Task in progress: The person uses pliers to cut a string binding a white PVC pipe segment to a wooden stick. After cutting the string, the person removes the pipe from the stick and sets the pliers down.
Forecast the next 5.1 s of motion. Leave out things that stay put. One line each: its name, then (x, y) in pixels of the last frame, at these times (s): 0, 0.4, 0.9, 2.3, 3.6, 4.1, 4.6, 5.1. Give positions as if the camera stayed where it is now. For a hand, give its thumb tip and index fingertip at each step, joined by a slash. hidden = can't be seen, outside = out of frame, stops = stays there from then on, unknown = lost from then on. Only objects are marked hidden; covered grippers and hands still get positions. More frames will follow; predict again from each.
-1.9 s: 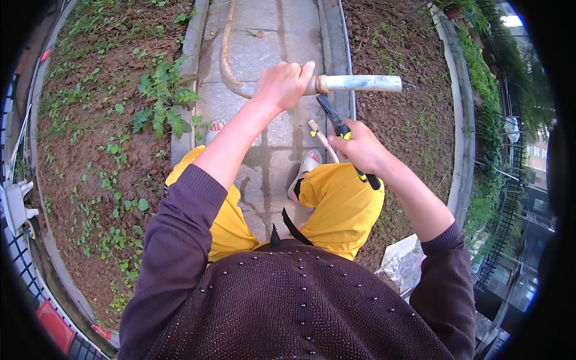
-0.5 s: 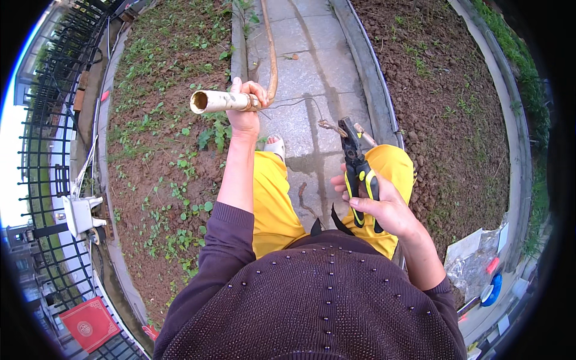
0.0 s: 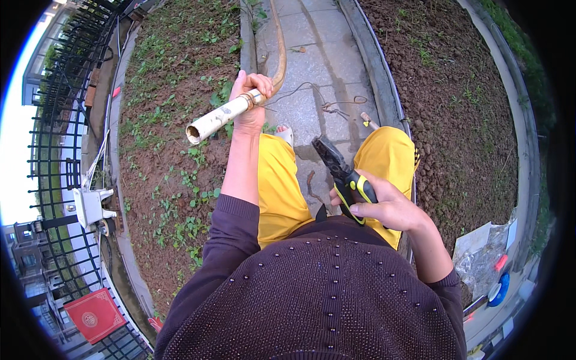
tan hose with wire-bound white PVC pipe end: (229, 111) (241, 127) (243, 135) (237, 136) (246, 138) (237, 140) (250, 138) (282, 132)
black and yellow pliers: (347, 178) (323, 165) (388, 81) (300, 130) (298, 122) (293, 129) (298, 131) (320, 134)
left hand: (240, 71)/(259, 93) (248, 80)/(266, 102) (252, 88)/(267, 112) (248, 85)/(262, 109) (250, 84)/(264, 110) (245, 85)/(261, 110) (253, 83)/(267, 109) (270, 85)/(277, 111)
right hand: (353, 211)/(339, 183) (333, 193)/(322, 166) (394, 140)/(369, 97) (321, 144)/(300, 134) (319, 130)/(295, 117) (309, 143)/(291, 127) (299, 152)/(297, 146) (320, 149)/(317, 136)

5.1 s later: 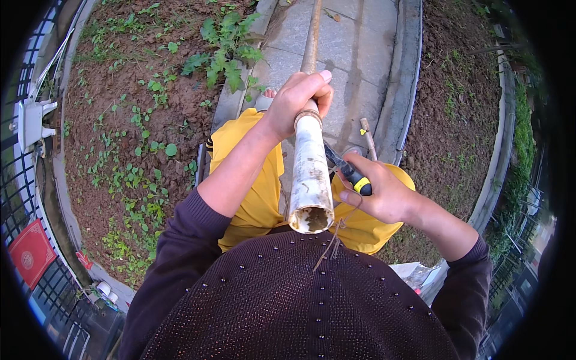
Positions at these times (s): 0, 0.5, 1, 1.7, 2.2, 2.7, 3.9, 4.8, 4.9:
tan hose with wire-bound white PVC pipe end: (310, 153) (370, 136) (397, 116) (420, 132) (422, 136) (396, 131) (380, 184) stops
black and yellow pliers: (351, 174) (373, 169) (390, 152) (410, 166) (405, 173) (400, 184) (407, 193) (409, 198) (407, 189)
left hand: (327, 77)/(313, 113) (355, 73)/(339, 111) (370, 74)/(354, 92) (391, 117)/(392, 113) (388, 123)/(390, 114) (370, 127)/(369, 115) (372, 151)/(371, 147) (379, 151)/(377, 144) (375, 147)/(373, 141)
right hand: (345, 195)/(345, 172) (366, 183)/(371, 154) (389, 170)/(400, 154) (402, 185)/(411, 165) (391, 194)/(395, 175) (392, 205)/(397, 177) (394, 199)/(389, 190) (397, 201)/(391, 192) (396, 192)/(390, 182)

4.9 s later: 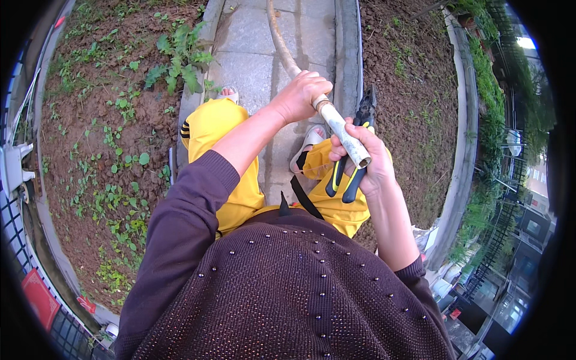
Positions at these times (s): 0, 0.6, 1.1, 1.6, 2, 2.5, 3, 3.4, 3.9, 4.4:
tan hose with wire-bound white PVC pipe end: (338, 126) (322, 36) outside outside outside outside outside outside outside outside
black and yellow pliers: (362, 121) (400, 133) (337, 115) (323, 39) (319, 41) (335, 37) (346, 40) (350, 42) (345, 53) (335, 54)
left hand: (326, 102)/(322, 96) (322, 54)/(311, 49) outside/(295, 2) outside outside outside (357, 6)/(351, 5) (358, 9)/(350, 8) outside/(329, 6) outside/(306, 10)
right hand: (351, 125)/(345, 122) (379, 140)/(378, 123) (322, 131)/(321, 118) (312, 57)/(307, 39) (317, 60)/(303, 42) (329, 58)/(324, 41) (336, 56)/(346, 37) (343, 57)/(356, 40) (347, 75)/(335, 64) (344, 79)/(324, 67)

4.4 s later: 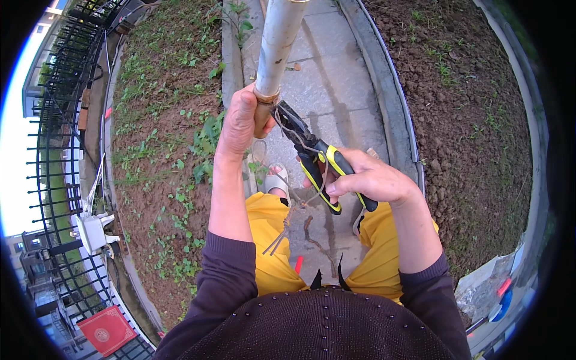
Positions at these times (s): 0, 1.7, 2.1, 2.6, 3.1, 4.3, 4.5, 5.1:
tan hose with wire-bound white PVC pipe end: (275, 52) (306, 80) (312, 86) (326, 101) (322, 78) (297, 44) (250, 36) (223, 54)
black and yellow pliers: (318, 155) (324, 157) (325, 160) (323, 167) (307, 149) (280, 129) (299, 146) (336, 135)
left hand: (242, 95)/(275, 98) (271, 105)/(279, 119) (277, 107)/(279, 124) (291, 119)/(281, 130) (293, 101)/(296, 110) (280, 76)/(301, 96) (248, 82)/(266, 84) (238, 92)/(252, 81)
right hand: (332, 193)/(312, 176) (329, 190)/(328, 177) (323, 189)/(323, 178) (313, 191)/(313, 182) (324, 164)/(331, 148) (358, 120)/(349, 87) (357, 133)/(356, 100) (342, 131)/(344, 125)

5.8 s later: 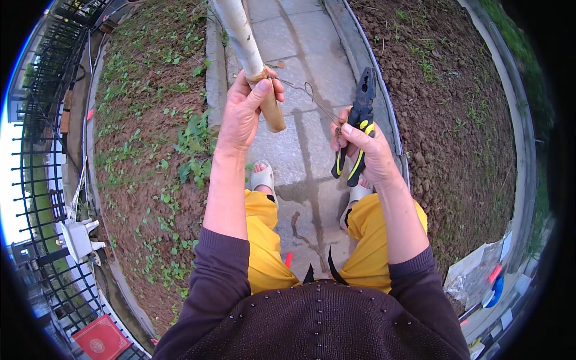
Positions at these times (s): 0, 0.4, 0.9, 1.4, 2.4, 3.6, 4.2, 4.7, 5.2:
tan hose with wire-bound white PVC pipe end: (243, 43) (265, 62) (245, 67) (217, 98) (324, 113) (381, 186) (411, 197) (433, 190) (429, 187)
black and yellow pliers: (359, 121) (397, 123) (344, 153) (327, 178) (328, 189) stops
tan hose with yellow-key clamp: (364, 158) (364, 158) (364, 158) (364, 158) (422, 161) (439, 328) (464, 310) (482, 291) (477, 274)
left hand: (266, 80)/(272, 73) (284, 86)/(285, 76) (293, 100)/(285, 95) (289, 122)/(279, 114) (345, 142)/(330, 133) (366, 182)/(362, 177) (394, 187)/(394, 182) (416, 177)/(421, 173) (421, 183)/(425, 178)
right hand: (345, 125)/(341, 120) (380, 102)/(376, 114) (330, 163)/(340, 163) (328, 176)/(334, 169) (414, 172)/(418, 169) (437, 304)/(455, 281) (459, 296)/(476, 273) (477, 288)/(487, 265) (469, 272)/(477, 254)

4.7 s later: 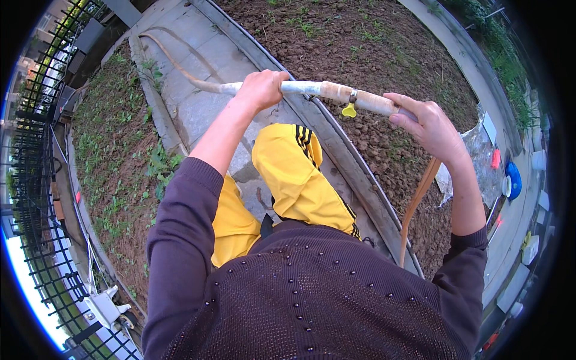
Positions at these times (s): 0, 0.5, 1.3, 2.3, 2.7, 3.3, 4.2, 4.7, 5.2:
tan hose with wire-bound white PVC pipe end: (295, 87) (315, 96) (289, 100) (305, 105) (256, 105) (263, 188) (291, 145) stops
tan hose with yellow-key clamp: (358, 98) (363, 100) (334, 107) (336, 89) (347, 81) (328, 87) (365, 134) (376, 134) (378, 133)
left hand: (279, 89)/(283, 85) (312, 98)/(312, 93) (304, 93)/(309, 98) (308, 92)/(308, 94) (259, 91)/(262, 95) (258, 182)/(259, 185) (364, 137)/(366, 123) (379, 142)/(380, 126) (377, 142)/(377, 128)
right hand: (393, 119)/(389, 98) (388, 122)/(387, 106) (362, 126)/(364, 111) (354, 120)/(359, 115) (367, 114)/(370, 109) (367, 121)/(369, 112) (387, 150)/(383, 159) (389, 151)/(364, 172) (385, 151)/(383, 162)

